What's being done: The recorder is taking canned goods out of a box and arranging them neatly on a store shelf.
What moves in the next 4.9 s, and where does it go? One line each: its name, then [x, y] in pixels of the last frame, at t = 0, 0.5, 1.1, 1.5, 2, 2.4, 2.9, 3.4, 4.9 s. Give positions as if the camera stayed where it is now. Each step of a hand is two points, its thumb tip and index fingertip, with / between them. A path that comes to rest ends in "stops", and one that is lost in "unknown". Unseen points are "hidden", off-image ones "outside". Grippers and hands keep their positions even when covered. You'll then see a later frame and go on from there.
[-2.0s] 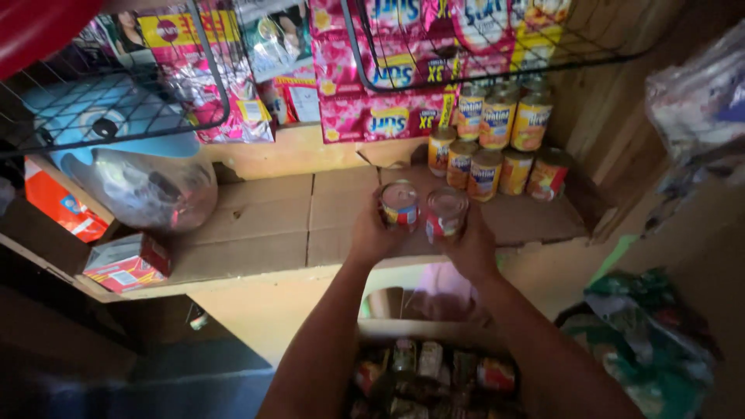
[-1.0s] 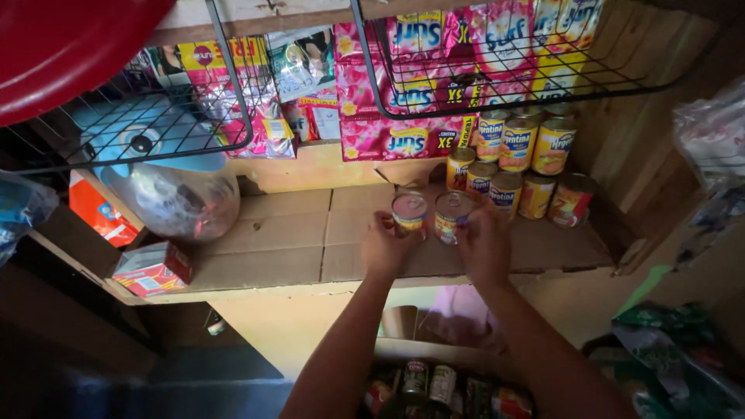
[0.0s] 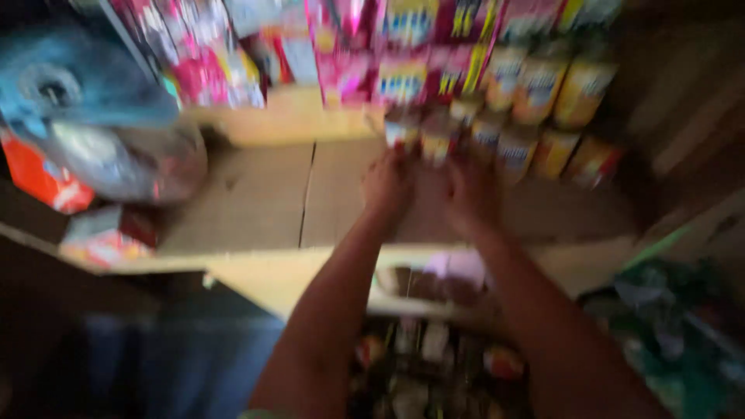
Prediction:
red and blue Lucky 7 can: hidden hidden hidden [388, 358] [415, 213] [414, 192] [405, 191] [430, 183] [459, 163]
red and blue Lucky 7 can: hidden hidden hidden [503, 399] [477, 223] [476, 199] [474, 196] [478, 180] [495, 185]
left hand: [407, 173]/[404, 156] [410, 338]/[411, 311] [391, 390]/[387, 359] [393, 380]/[379, 336] [424, 241]/[408, 183] [426, 212]/[420, 165] [421, 209]/[387, 164] [424, 204]/[403, 184] [450, 182]/[439, 161]
right hand: [447, 186]/[446, 159] [443, 335]/[441, 312] outside/[485, 395] outside/[496, 372] [466, 243]/[475, 180] [455, 218]/[497, 146] [450, 224]/[486, 164] [463, 202]/[495, 184] [475, 207]/[521, 181]

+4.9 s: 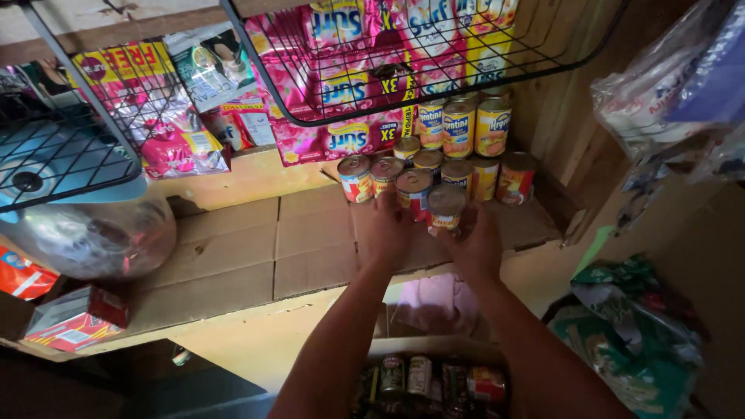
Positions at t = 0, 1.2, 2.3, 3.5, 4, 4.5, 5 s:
red and blue Lucky 7 can: [414, 194] hidden [424, 219] stops
red and blue Lucky 7 can: [446, 209] hidden [456, 233] stops
red Lucky 7 can: [485, 383] hidden [432, 369] [386, 165] [381, 157] stops
left hand: [410, 212]/[397, 194] outside [448, 411]/[412, 356] [385, 177]/[360, 144] [365, 239]/[365, 222] outside outside
right hand: [433, 231]/[468, 204] [486, 400]/[483, 387] [430, 387]/[447, 348] [389, 231]/[396, 194] [408, 285]/[402, 262] outside outside

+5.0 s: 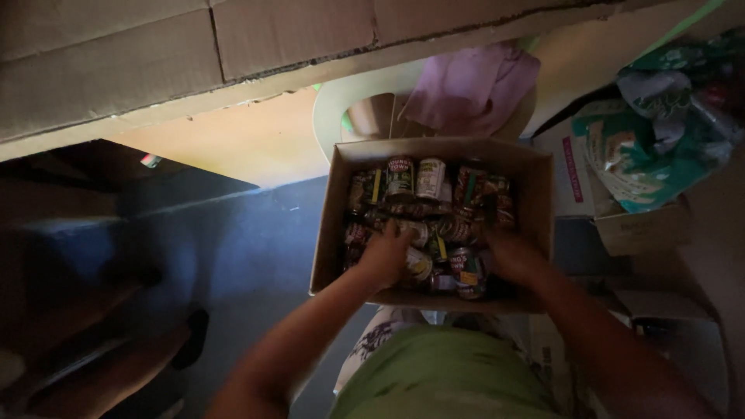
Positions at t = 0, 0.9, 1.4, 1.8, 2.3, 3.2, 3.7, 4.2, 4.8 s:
white and green Young's Town can: [416, 264] [408, 222] [402, 83] outside outside outside stops
white and green Young's Town can: hidden [476, 209] [486, 88] outside outside outside stops
white and yellow Young's Town can: [430, 179] [430, 179] [430, 179] [430, 179] [430, 179] [430, 179] [430, 179] [441, 171] [389, 217]
left hand: [405, 269]/[410, 231] [421, 231]/[403, 196] [424, 97]/[385, 35] outside outside outside [419, 129]/[422, 97] [448, 200]/[447, 169] [383, 223]/[362, 213]
right hand: [486, 256]/[477, 236] [470, 220]/[483, 175] [487, 103]/[484, 54] outside outside outside [442, 114]/[438, 89] [488, 256]/[483, 228] [429, 249]/[414, 228]

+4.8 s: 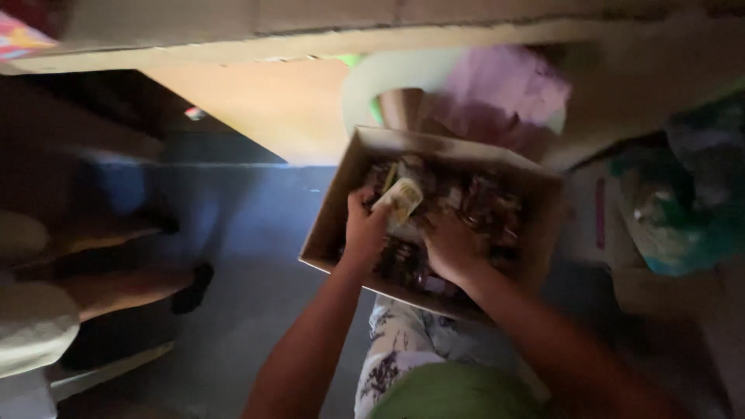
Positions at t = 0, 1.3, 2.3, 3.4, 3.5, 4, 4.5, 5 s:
white and yellow Young's Town can: [398, 201] [376, 217] [376, 189] outside outside outside outside outside
white and green Young's Town can: hidden hidden [419, 197] outside outside outside outside outside
left hand: [390, 204]/[373, 192] [371, 214]/[383, 215] [370, 181]/[388, 182] outside outside outside outside outside
right hand: [431, 243]/[421, 220] [412, 222]/[407, 199] [442, 185]/[425, 180] outside outside outside outside outside

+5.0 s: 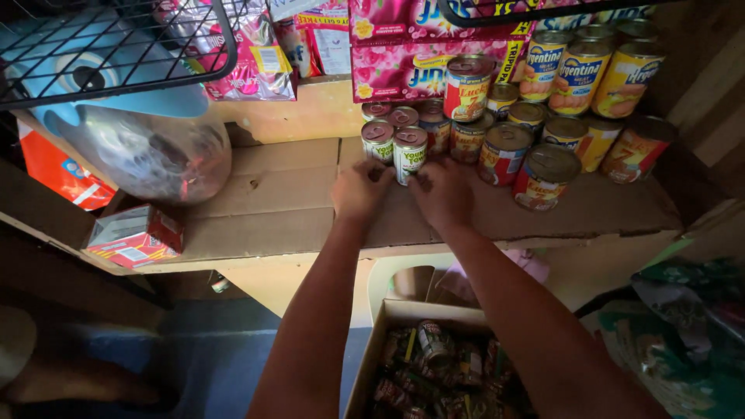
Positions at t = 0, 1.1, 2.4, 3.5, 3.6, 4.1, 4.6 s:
white and green Young's Town can: [410, 155] hidden [427, 166] stops
green Young's Town sardine can: [432, 341] [432, 348] [457, 354] [448, 145] stops
green Young's Town sardine can: hidden outside [500, 366] [492, 178] stops
left hand: [393, 171]/[383, 170] [447, 360]/[411, 337] [463, 369]/[454, 331] [450, 202]/[447, 176] [456, 205]/[451, 171] [455, 235]/[458, 221] [425, 388]/[432, 352]
right hand: [408, 179]/[422, 178] outside/[480, 396] [502, 366]/[489, 339] [483, 219]/[480, 193] [484, 220]/[480, 192] [485, 265]/[484, 246] outside/[495, 411]

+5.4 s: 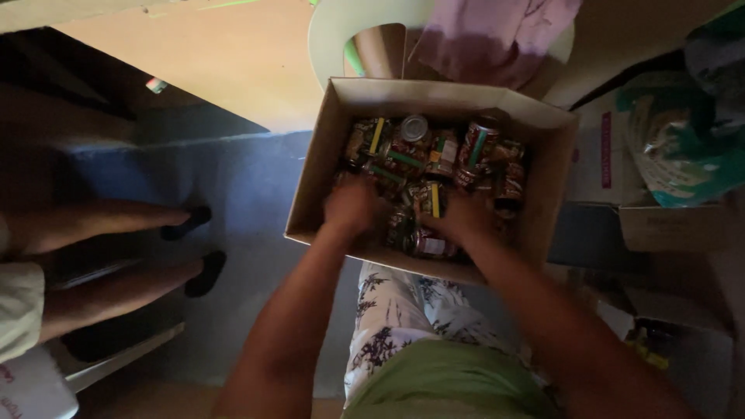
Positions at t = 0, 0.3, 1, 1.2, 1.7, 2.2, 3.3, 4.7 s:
green Young's Town sardine can: [431, 201] [430, 199] [462, 201] [453, 212] [469, 219] [448, 214] outside outside
green Young's Town sardine can: hidden hidden hidden hidden hidden [368, 148] outside outside
left hand: [378, 202]/[368, 191] [368, 213]/[370, 214] [369, 164]/[364, 143] [382, 153]/[370, 161] [400, 156]/[381, 150] [390, 150]/[371, 149] outside outside
right hand: [419, 222]/[450, 198] [422, 212]/[446, 184] [477, 211]/[462, 200] [472, 223]/[459, 213] [480, 238]/[472, 226] [464, 218]/[450, 210] outside outside

